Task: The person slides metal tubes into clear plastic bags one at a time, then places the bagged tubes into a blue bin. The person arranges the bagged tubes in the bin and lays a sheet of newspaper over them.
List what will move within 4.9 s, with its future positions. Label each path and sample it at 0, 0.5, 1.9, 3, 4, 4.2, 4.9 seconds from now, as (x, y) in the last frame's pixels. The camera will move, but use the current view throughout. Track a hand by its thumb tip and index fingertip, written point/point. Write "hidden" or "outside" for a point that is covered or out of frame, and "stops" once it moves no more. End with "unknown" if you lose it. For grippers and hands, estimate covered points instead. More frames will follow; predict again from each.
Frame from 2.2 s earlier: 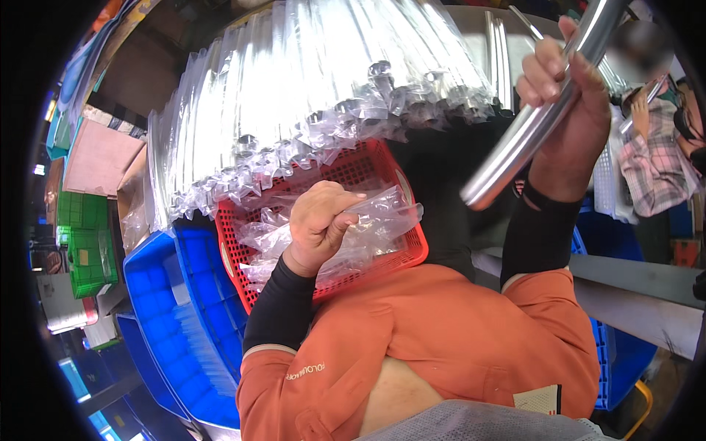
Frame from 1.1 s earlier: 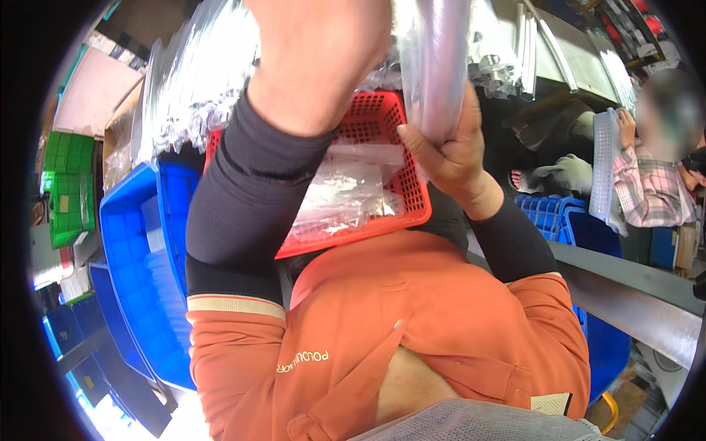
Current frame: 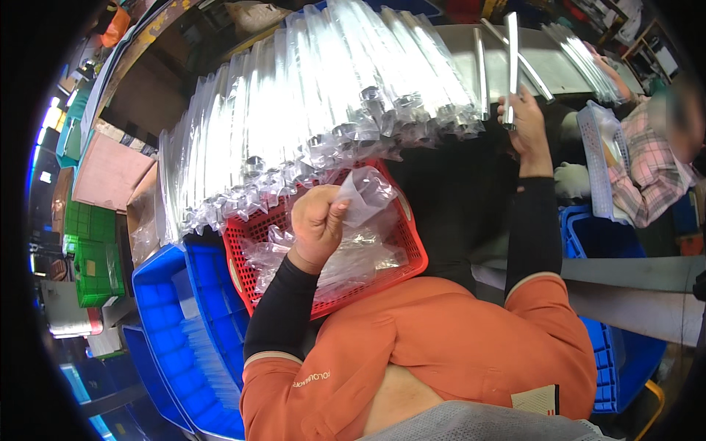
shiny metal tube: (512, 68) (478, 103) hidden hidden hidden hidden hidden
clear plastic bag: (364, 196) (368, 223) hidden hidden hidden hidden hidden
shiny metal tube: (481, 72) (481, 72) (483, 83) (293, 131) (250, 233) (244, 236) (292, 232)
left hand: (346, 197)/(345, 198) (363, 203)/(360, 190) (327, 179)/(327, 171) (340, 163)/(345, 141) (208, 175)/(215, 146) (229, 213)/(259, 125) (195, 175)/(209, 146)
right hand: (508, 94)/(506, 86) (415, 117)/(444, 80) (480, 111)/(485, 97) (382, 234)/(376, 172) (362, 291)/(343, 247) (368, 292)/(330, 278) (377, 257)/(364, 239)

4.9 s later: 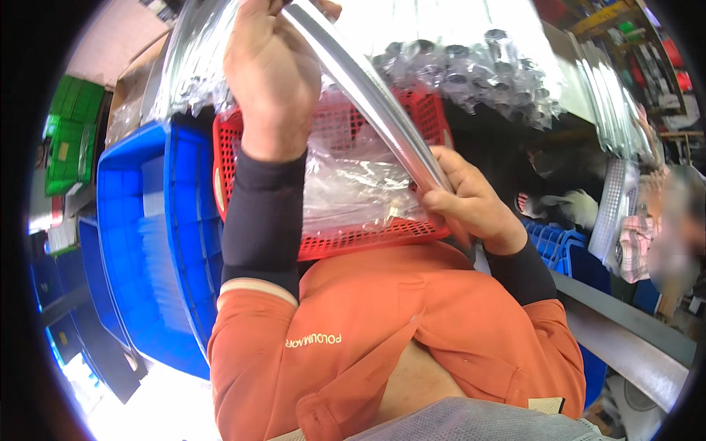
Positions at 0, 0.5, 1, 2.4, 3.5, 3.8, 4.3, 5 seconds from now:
shiny metal tube: (375, 110) (536, 93) (517, 81) (592, 196) hidden hidden hidden hidden
clear plastic bag: hidden (388, 157) (391, 157) (350, 162) hidden hidden hidden hidden
red plastic basket: (336, 176) (336, 176) (336, 176) (336, 176) (335, 186) (356, 161) (338, 160) (338, 160)
left hand: outside (366, 162)/(370, 150) (367, 137)/(369, 130) (462, 163)/(466, 157) (240, 210)/(229, 162) (313, 157)/(313, 139) (400, 162)/(395, 153) (291, 222)/(292, 215)
right hand: (433, 189)/(417, 164) (564, 94)/(509, 62) (484, 138)/(499, 107) unknown

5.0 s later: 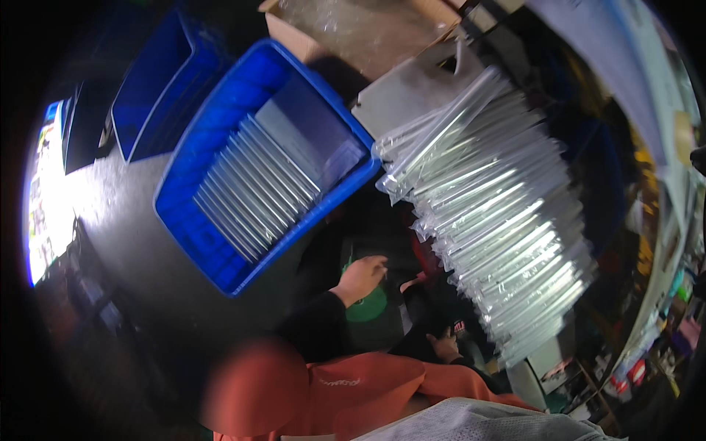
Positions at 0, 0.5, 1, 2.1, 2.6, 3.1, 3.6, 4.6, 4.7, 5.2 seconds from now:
bundle of bagged metal tubes: (447, 138) (467, 138) (451, 139) (250, 102) (278, 163) (270, 156) (273, 147) (267, 119) (279, 134) (282, 128)
left hand: (384, 269)/(384, 259) (427, 144)/(424, 106) (474, 111)/(462, 84) (262, 125)/(266, 109) (275, 186)/(275, 179) (241, 214)/(247, 203) (255, 185)/(264, 177) (275, 107)/(262, 102) (268, 119)/(256, 116) (305, 100)/(295, 94)
right hand: (428, 335)/(448, 326) (486, 171)/(515, 160) (460, 136)/(500, 126) (285, 126)/(296, 93) (299, 157)/(326, 126) (317, 148)/(334, 116) (321, 140)/(336, 116) (422, 121)/(448, 87) (449, 142)/(470, 111) (474, 173)/(500, 146)

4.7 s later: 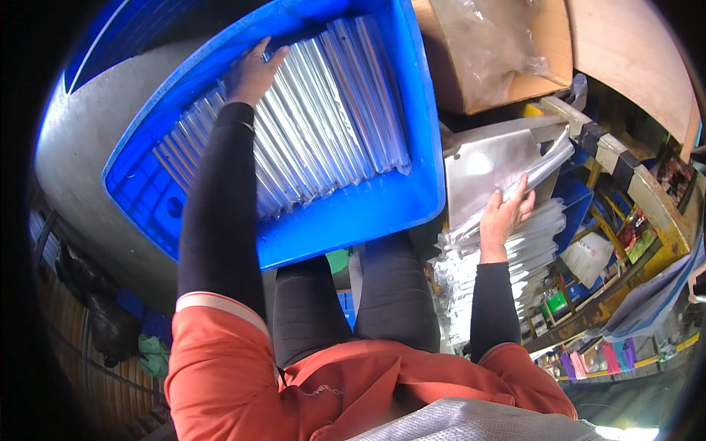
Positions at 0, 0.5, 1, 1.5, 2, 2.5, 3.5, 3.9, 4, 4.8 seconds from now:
newspaper sheet: (609, 226) (609, 226) (609, 226) (609, 226) (637, 216) (645, 222) (696, 245) (626, 238) (593, 190) (290, 154)
roll of yellowish tape: (645, 284) (645, 284) (645, 284) (645, 284) (645, 284) (645, 284) (646, 277) (641, 310) (641, 310) hidden
left hand: (289, 53)/(268, 38) (357, 50)/(338, 28) (253, 86)/(242, 58) (492, 197)/(506, 159) (667, 245)/(669, 220) (669, 257)/(664, 230) unknown
right hand: (495, 189)/(529, 175) (495, 216)/(527, 205) (490, 205)/(522, 196) (625, 282)/(650, 297) (652, 307)/(656, 314) (656, 325)/(664, 327) (640, 279)/(641, 276) (638, 366)/(681, 329) (548, 346)/(634, 281) (306, 145)/(314, 105)

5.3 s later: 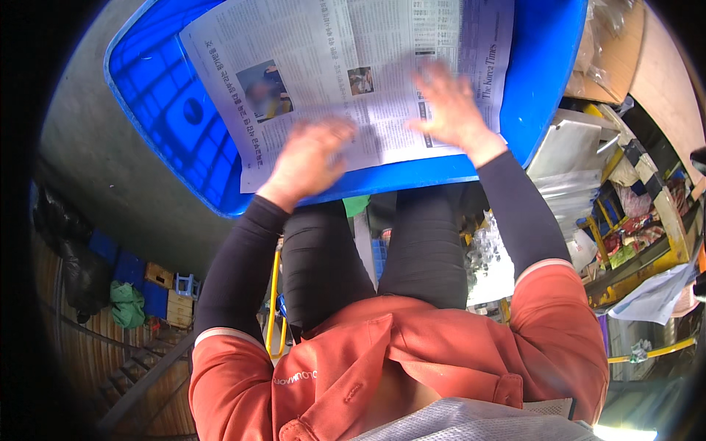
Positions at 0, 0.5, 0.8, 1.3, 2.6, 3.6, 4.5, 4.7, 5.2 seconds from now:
newspaper sheet: (353, 79) (352, 87) (352, 86) (348, 85) (469, 31) stops
bundle of bagged metal tubes: hidden hidden hidden hidden (578, 204) (579, 190) (571, 185) (550, 167) (295, 96)
left hand: (332, 152)/(333, 124) (359, 155)/(353, 152) (328, 145)/(325, 147) (252, 162)/(250, 153) (470, 219)/(491, 148) (599, 130)/(582, 111) (584, 167)/(561, 150) (551, 169)/(521, 119) (234, 159)/(252, 92)
right hand: (410, 122)/(420, 77) (384, 149)/(387, 144) (418, 129)/(419, 129) (461, 119)/(468, 110) (485, 120)/(450, 100) (559, 191)/(560, 204) (579, 208)/(560, 171) (581, 181)/(546, 135) (401, 21)/(361, 24)

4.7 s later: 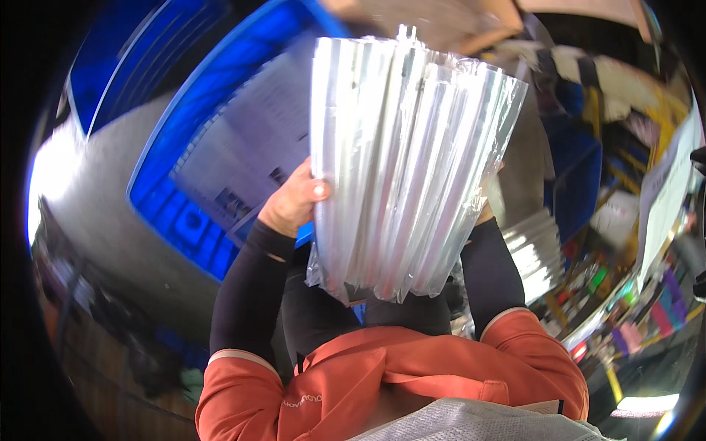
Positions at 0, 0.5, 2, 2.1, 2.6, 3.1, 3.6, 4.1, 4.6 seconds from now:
bundle of bagged metal tubes: (403, 171) (228, 211) (241, 187) (239, 192) (252, 189) (243, 181) (239, 183) (252, 168) (260, 163)
left hand: (326, 188)/(351, 150) (205, 257)/(212, 214) (238, 207)/(220, 200) (233, 210)/(213, 207) (248, 221)/(227, 226) (257, 188)/(231, 180) (310, 183)/(269, 156) (257, 180)/(239, 178) (350, 129)/(352, 127)
right hand: (490, 154)/(442, 132) (264, 131)/(265, 136) (276, 148)/(280, 141) (272, 156)/(275, 151) (290, 143)/(295, 134) (284, 152)/(295, 132) (281, 143)/(289, 129) (303, 133)/(314, 107) (367, 117)/(371, 120)

